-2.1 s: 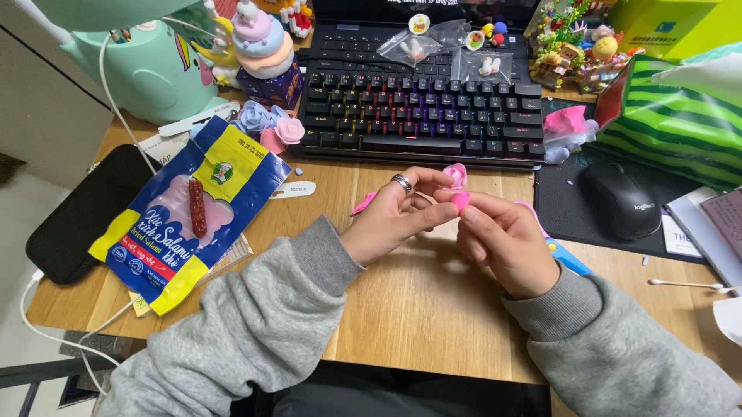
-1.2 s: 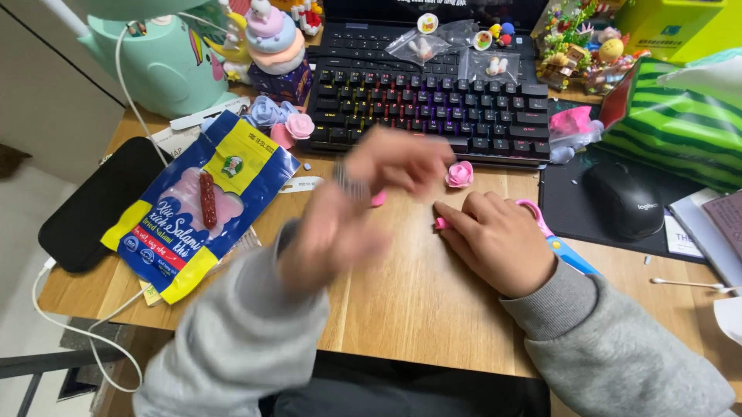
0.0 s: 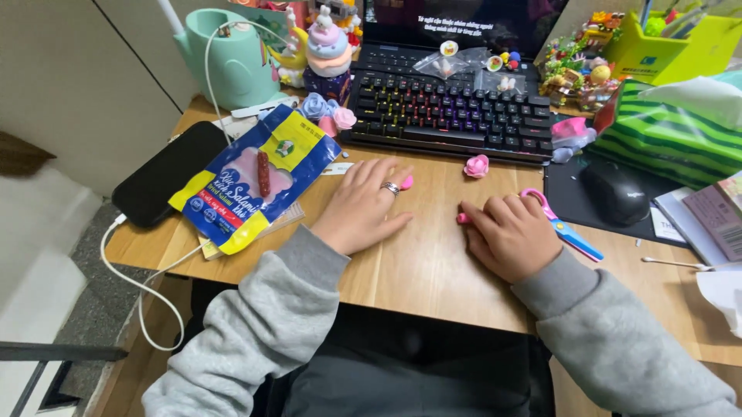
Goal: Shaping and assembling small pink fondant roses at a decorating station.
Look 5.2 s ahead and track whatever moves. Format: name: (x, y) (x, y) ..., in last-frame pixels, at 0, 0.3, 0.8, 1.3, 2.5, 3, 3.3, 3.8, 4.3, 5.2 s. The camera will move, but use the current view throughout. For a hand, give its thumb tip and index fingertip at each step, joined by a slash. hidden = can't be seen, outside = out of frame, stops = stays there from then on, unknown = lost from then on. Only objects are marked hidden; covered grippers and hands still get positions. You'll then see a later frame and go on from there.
rolled pink fondant bud: (461, 218) (452, 231) (453, 209) (422, 223) stops
pink fondant lump: (406, 182) (406, 182) (398, 191) (410, 180) (438, 202) (434, 199) (426, 200) (435, 216) (443, 217) (433, 223)
left hand: (407, 221)/(408, 174) (387, 202)/(394, 175) (400, 196)/(401, 184) (432, 178)/(410, 184) (443, 205)/(444, 190) (422, 194)/(421, 179) (428, 199)/(429, 184) (446, 226)/(446, 194) (439, 225)/(443, 204) (436, 218)/(436, 213)
right hand: (472, 230)/(462, 205) (462, 244)/(457, 225) (456, 217)/(458, 201) (431, 215)/(430, 186) (445, 205)/(441, 181) (478, 184)/(465, 220) (452, 202)/(452, 199) (435, 218)/(444, 208) (446, 216)/(450, 220) (441, 217)/(443, 212)

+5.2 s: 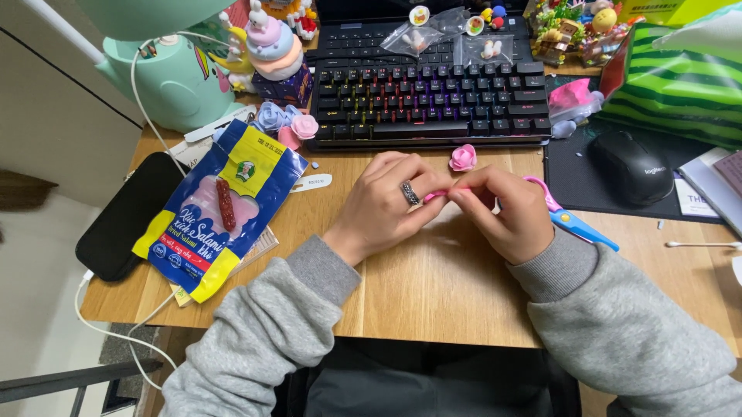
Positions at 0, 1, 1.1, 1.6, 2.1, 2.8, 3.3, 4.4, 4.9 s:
pink fondant lump: (442, 192) (420, 165) (422, 169) (427, 171) (439, 183) (416, 161) (417, 167) (393, 189) (401, 187)
small pink fondant petal: hidden (492, 176) (491, 174) (485, 163) (463, 184) (479, 171) (481, 177) (477, 176) (473, 181)
left hand: (447, 194)/(446, 189) (432, 174)/(430, 151) (435, 177)/(433, 156) (437, 177)/(437, 156) (445, 190)/(439, 176) (426, 166)/(417, 152) (427, 174)/(423, 158) (406, 192)/(390, 184) (432, 180)/(432, 159)
right hand: (452, 193)/(453, 188) (467, 181)/(472, 162) (464, 178)/(465, 168) (488, 167)/(466, 140) (467, 185)/(454, 166) (481, 173)/(476, 145) (464, 183)/(478, 167) (469, 181)/(469, 165) (461, 186)/(466, 175)

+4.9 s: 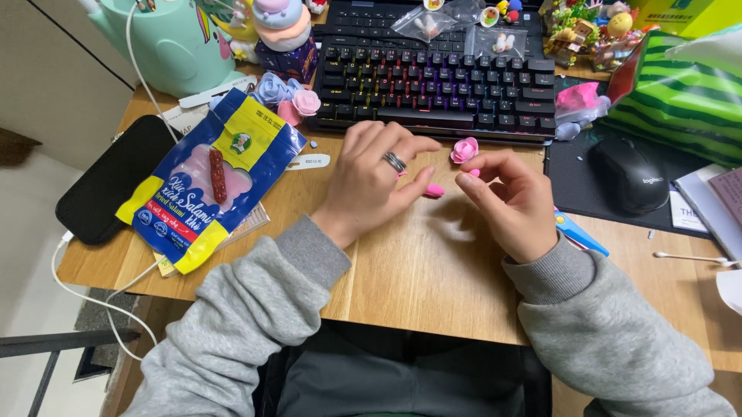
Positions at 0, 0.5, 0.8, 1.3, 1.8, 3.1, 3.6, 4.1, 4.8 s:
small pink fondant petal: (474, 173) hidden hidden hidden hidden hidden (518, 165) (501, 156) (494, 160)
left hand: (433, 167)/(435, 146) (448, 184)/(449, 175) (448, 182)/(442, 178) (448, 183)/(447, 177) (446, 188)/(443, 180) (391, 162)/(381, 166) (397, 171)/(385, 172) (394, 180)/(389, 175) (399, 184)/(389, 172)
right hand: (462, 176)/(467, 166) (450, 184)/(439, 181) (450, 186)/(446, 181) (450, 185)/(448, 182) (452, 187)/(450, 186) (512, 145)/(509, 131) (537, 137)/(506, 183) (491, 156)/(494, 147) (504, 153)/(477, 167)

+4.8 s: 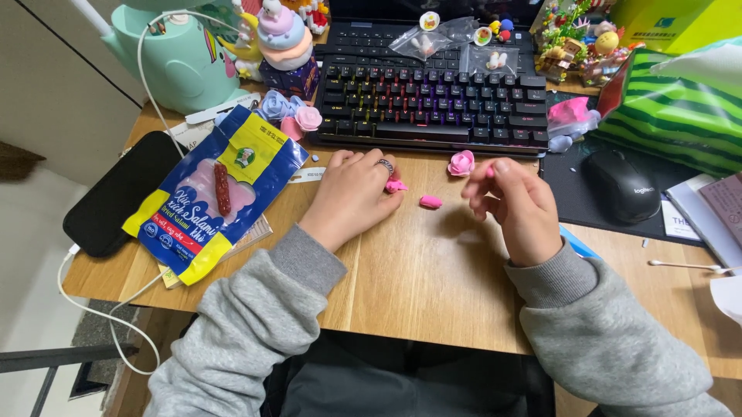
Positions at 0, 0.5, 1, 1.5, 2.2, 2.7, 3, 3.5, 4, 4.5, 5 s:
left hand: (399, 195)/(390, 184) (433, 193)/(433, 177) (444, 202)/(445, 190) (443, 200)/(445, 188) (444, 197)/(442, 192) (440, 196)/(434, 194) (439, 193)/(435, 192) (392, 174)/(382, 179) (394, 182)/(385, 188) (399, 184)/(388, 188) (402, 185)/(389, 188)
right hand: (500, 164)/(474, 178) (472, 178)/(461, 186) (474, 177)/(470, 217) (468, 182)/(460, 208) (453, 191)/(443, 200) (448, 196)/(437, 199) (451, 193)/(439, 196) (501, 165)/(480, 149) (511, 160)/(485, 190) (479, 174)/(485, 154) (505, 160)/(483, 198)

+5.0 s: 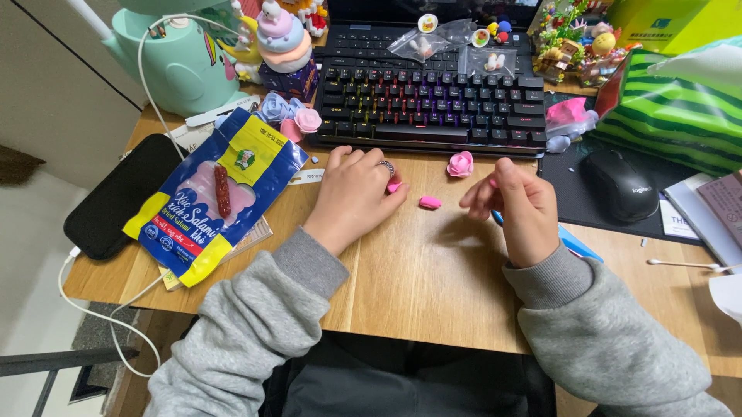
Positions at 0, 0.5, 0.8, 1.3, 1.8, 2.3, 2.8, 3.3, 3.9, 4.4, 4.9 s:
small pink fondant petal: (493, 182) (471, 187) (458, 190) (435, 196) (450, 175) (446, 191) (445, 189) (442, 193) (448, 188) stops
left hand: (401, 186)/(388, 189) (433, 186)/(432, 166) (447, 204)/(452, 186) (443, 199)/(432, 191) (433, 180)/(440, 173) (444, 196)/(443, 185) (440, 196)/(444, 181) (439, 197)/(437, 186) (445, 191)/(446, 194) (443, 194)/(449, 193) (445, 194)/(451, 190)
right hand: (502, 160)/(481, 198) (464, 179)/(451, 181) (452, 191)/(444, 209) (462, 181)/(438, 183) (469, 179)/(442, 186) (454, 192)/(440, 182) (452, 194)/(446, 188) (448, 196)/(439, 187) (444, 192)/(442, 165) (450, 190)/(448, 174) (455, 192)/(450, 176)

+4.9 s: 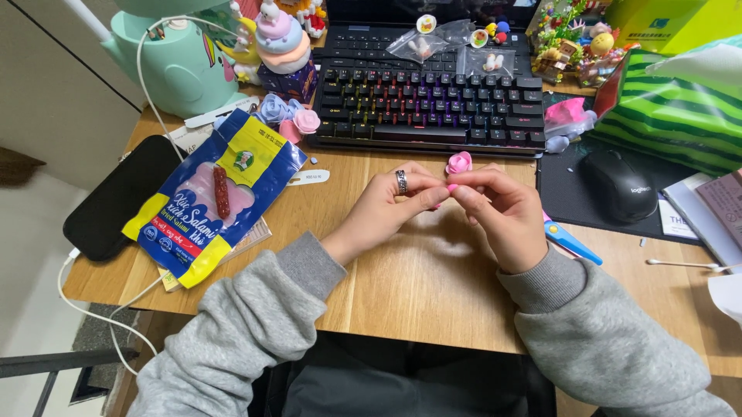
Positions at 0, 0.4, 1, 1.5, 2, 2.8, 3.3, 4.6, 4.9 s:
small pink fondant petal: (452, 188) (453, 187) (453, 186) (519, 190) (478, 190) (459, 192) stops
left hand: (445, 192)/(451, 188) (446, 198)/(453, 193) (444, 193)/(451, 186) (506, 208)/(516, 193) (466, 201)/(472, 185) (452, 207)/(456, 192) stops
right hand: (456, 190)/(450, 175) (456, 188)/(451, 175) (452, 192)/(450, 177) (524, 195)/(520, 186) (476, 193)/(475, 178) (459, 194)/(455, 182) (454, 201)/(452, 177) stops

